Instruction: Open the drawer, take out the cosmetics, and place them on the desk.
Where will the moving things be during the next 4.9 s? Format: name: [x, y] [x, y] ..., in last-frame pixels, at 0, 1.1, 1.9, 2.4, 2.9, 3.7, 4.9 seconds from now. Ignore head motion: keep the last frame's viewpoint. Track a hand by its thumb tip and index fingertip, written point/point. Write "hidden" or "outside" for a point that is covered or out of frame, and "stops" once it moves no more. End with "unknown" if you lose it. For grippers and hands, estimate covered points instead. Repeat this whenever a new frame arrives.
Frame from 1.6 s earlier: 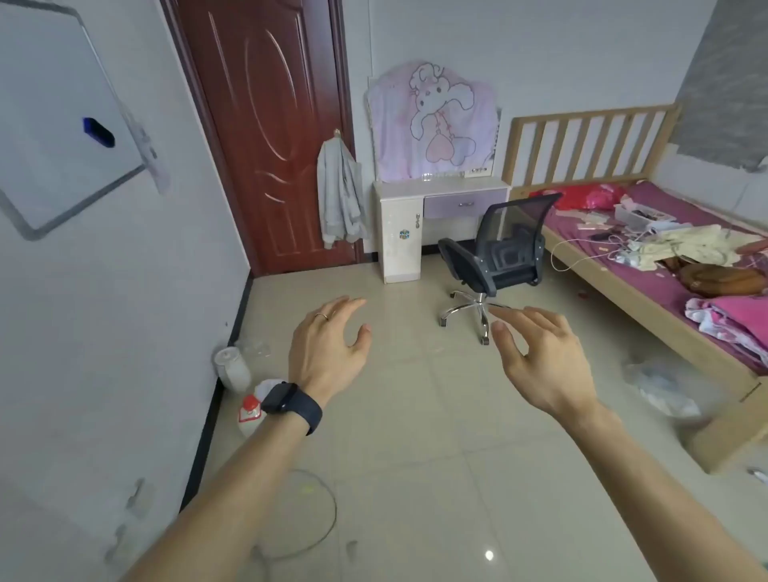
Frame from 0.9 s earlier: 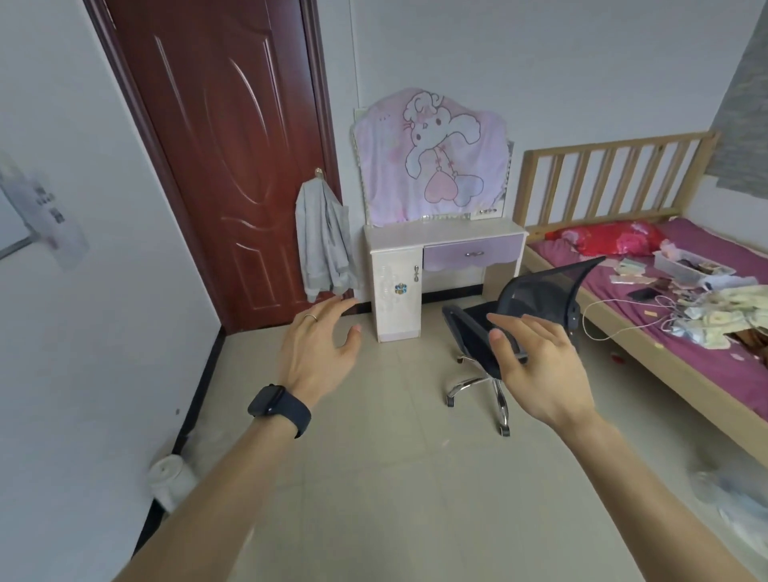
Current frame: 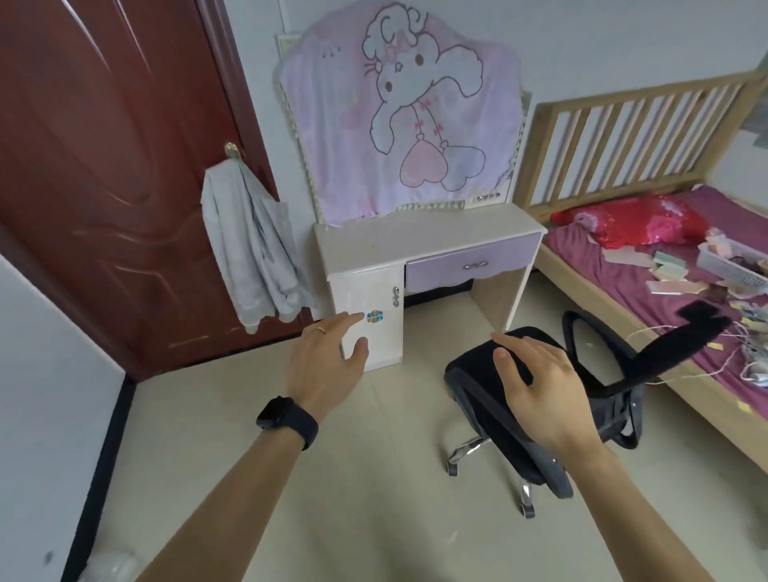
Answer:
lilac-front desk drawer: [473, 264] [473, 264] [473, 264] [478, 264] [479, 273] [479, 273] [482, 285]
left hand: [362, 340]/[363, 318] [406, 218]/[410, 213] [443, 243]/[447, 235] stops
right hand: [502, 354]/[493, 338] [453, 235]/[453, 237] [469, 259]/[467, 265] [469, 267]/[471, 274] [474, 274]/[475, 277] [467, 270]/[489, 273] [472, 286]/[482, 287]

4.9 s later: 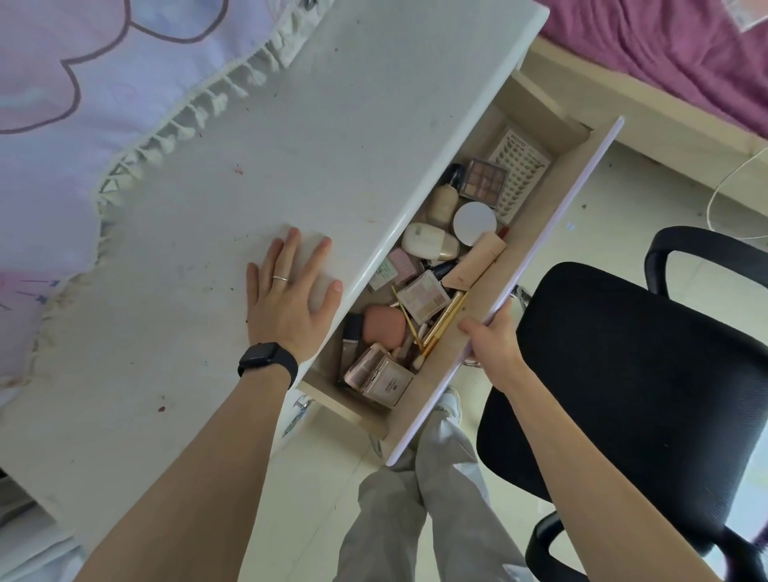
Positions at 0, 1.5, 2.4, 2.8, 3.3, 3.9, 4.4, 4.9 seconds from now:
brown square makeup palette: [366, 366] [357, 400] [325, 349] [284, 242] [292, 223] [303, 136] [301, 114] [292, 118]
silver square compact: [389, 383] [388, 394] [401, 339] [358, 209] [344, 181] [347, 89] [337, 55] [324, 59]
left hand: [331, 285]/[323, 244] [358, 385]/[351, 378] [307, 346]/[316, 327] [252, 241]/[266, 233] [316, 260]/[273, 217] [326, 167]/[290, 134] [319, 145]/[288, 112] [309, 154]/[276, 108]
right hand: [462, 324]/[476, 301] [384, 399]/[384, 368] [404, 316]/[402, 298] [374, 191]/[371, 170] [356, 205]/[368, 175] [351, 122]/[365, 89] [343, 81]/[351, 48] [338, 92]/[344, 53]

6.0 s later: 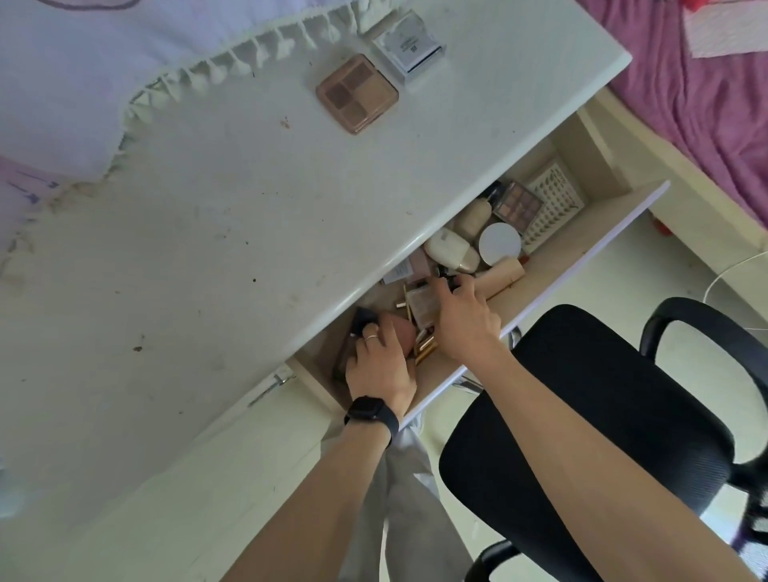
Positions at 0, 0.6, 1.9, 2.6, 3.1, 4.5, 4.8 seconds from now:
rounded coral pink compact: [398, 332] [403, 343] [375, 166] [401, 157] [407, 143] stops
clear pale eyeshadow palette: [425, 304] [464, 308] [479, 231] [462, 117] [454, 100] stops
white bottle with shiny cap: [451, 250] [451, 250] [451, 250] [451, 250] [451, 250] hidden [475, 270]
left hand: [409, 380]/[380, 331] [415, 372]/[389, 329] [383, 179]/[372, 153] [391, 187]/[383, 136] [406, 175]/[386, 137] [447, 285]/[458, 263] [448, 294]/[463, 262]
right hand: [444, 324]/[433, 280] [467, 309]/[468, 293] [489, 235]/[493, 216] [467, 111]/[487, 103] [447, 118]/[474, 75] [487, 262]/[510, 228] [497, 253]/[512, 228]

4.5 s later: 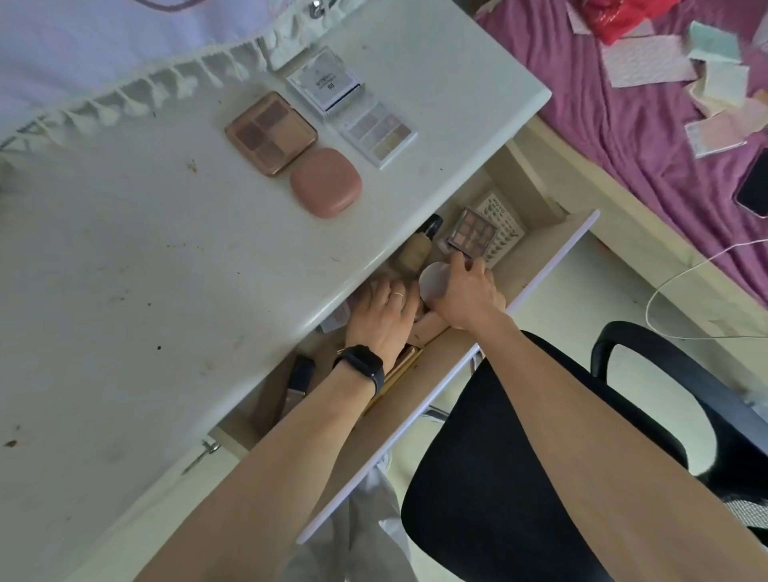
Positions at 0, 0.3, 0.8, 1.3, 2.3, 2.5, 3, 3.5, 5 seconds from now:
white bottle with shiny cap: hidden [417, 310] [347, 261] [207, 174] [194, 134] [193, 133] [196, 132] [195, 131] [191, 125]
round powder jar with white lid: [436, 282] [436, 283] [455, 268] [397, 203] [428, 164] [440, 154] [423, 57] [383, 46] [380, 39]
left hand: [391, 326]/[401, 301] [392, 336]/[405, 300] [366, 278]/[349, 236] [230, 192]/[211, 153] [215, 160]/[182, 124] [213, 159]/[181, 122] [216, 160]/[183, 132] [216, 158]/[178, 127] [310, 286]/[280, 238]
right hand: [431, 298]/[452, 261] [439, 289]/[453, 262] [474, 270]/[467, 267] [418, 186]/[428, 180] [401, 192]/[458, 144] [416, 181]/[474, 134] [419, 80]/[437, 46] [403, 81]/[390, 25] [420, 341]/[409, 316]

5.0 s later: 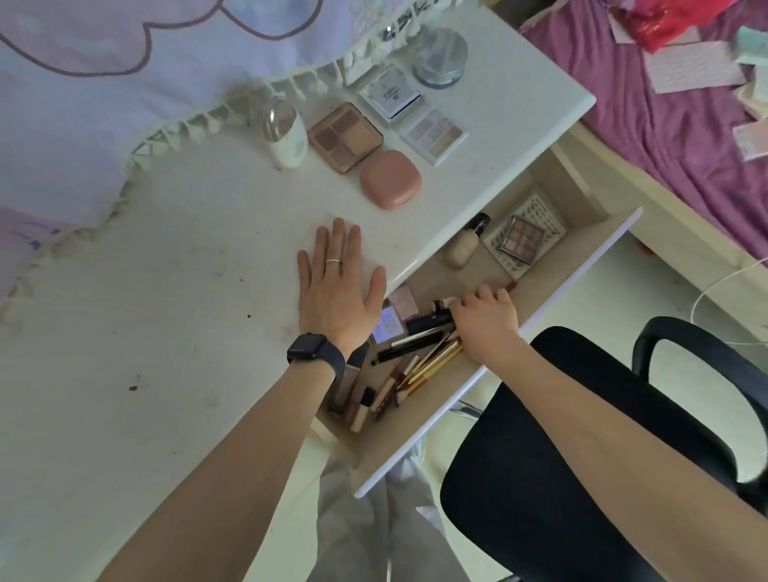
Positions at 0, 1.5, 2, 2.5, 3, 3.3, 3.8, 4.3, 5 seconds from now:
peach cosmetic tube: [474, 314] [429, 269] [294, 208] [267, 187] [258, 176] stops
rectangular foundation bottle with black cap: [348, 378] [306, 239] [214, 156] [197, 171] [207, 169] [207, 168] [201, 167] stops
left hand: [375, 269]/[349, 228] [313, 245]/[280, 215] [214, 172]/[185, 135] [196, 187]/[180, 166] [207, 187]/[190, 161] [212, 188]/[191, 159] [332, 305]/[327, 270] [413, 383]/[409, 358] [399, 365]/[391, 353]
right hand: [466, 327]/[455, 304] [435, 249]/[433, 244] [294, 196]/[303, 180] [283, 232]/[282, 202] [298, 214]/[273, 190] [302, 219]/[271, 187] [415, 331]/[417, 303] [463, 347]/[454, 328] [427, 346]/[426, 311]

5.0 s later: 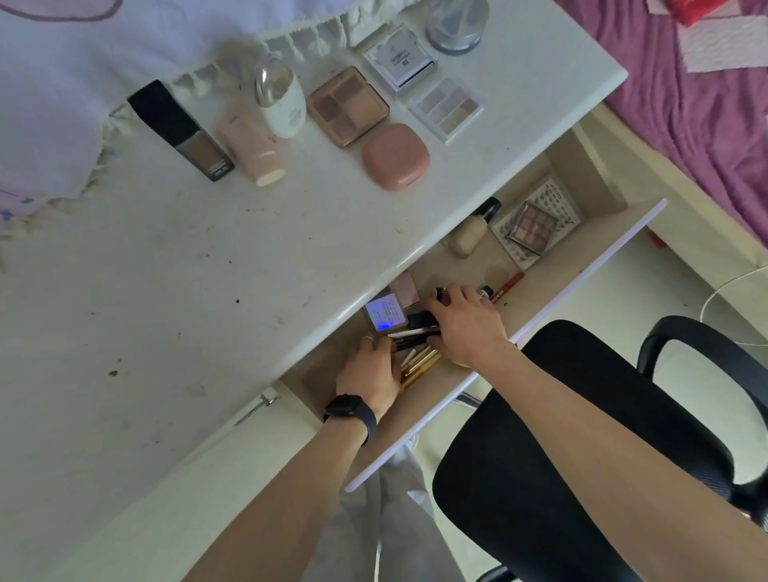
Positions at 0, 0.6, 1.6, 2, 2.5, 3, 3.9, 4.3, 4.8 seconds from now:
small clear square blush compact: [385, 313] hidden [366, 209] [349, 196] [350, 194] [347, 189] [340, 195] stops
small pink blush case: [404, 289] [404, 289] [497, 224] [492, 164] [498, 68] stops
nine-shade eyeshadow palette: [533, 227] [533, 227] [533, 227] [533, 227] [533, 227] [533, 227] [553, 203] [608, 210] [629, 208]
left hand: [397, 356]/[389, 343] [395, 353]/[392, 330] [391, 224]/[352, 199] [360, 217]/[333, 184] [364, 210]/[337, 179] [360, 221]/[342, 182] [497, 275]/[498, 246] [531, 251]/[533, 217] [543, 226]/[535, 199]
right hand: [427, 337]/[427, 300] [426, 303]/[437, 289] [511, 205]/[475, 226] [480, 161]/[497, 143] [497, 74]/[508, 77] [530, 260]/[533, 251] [539, 225]/[569, 191] [583, 226]/[623, 203] [601, 216]/[642, 203]

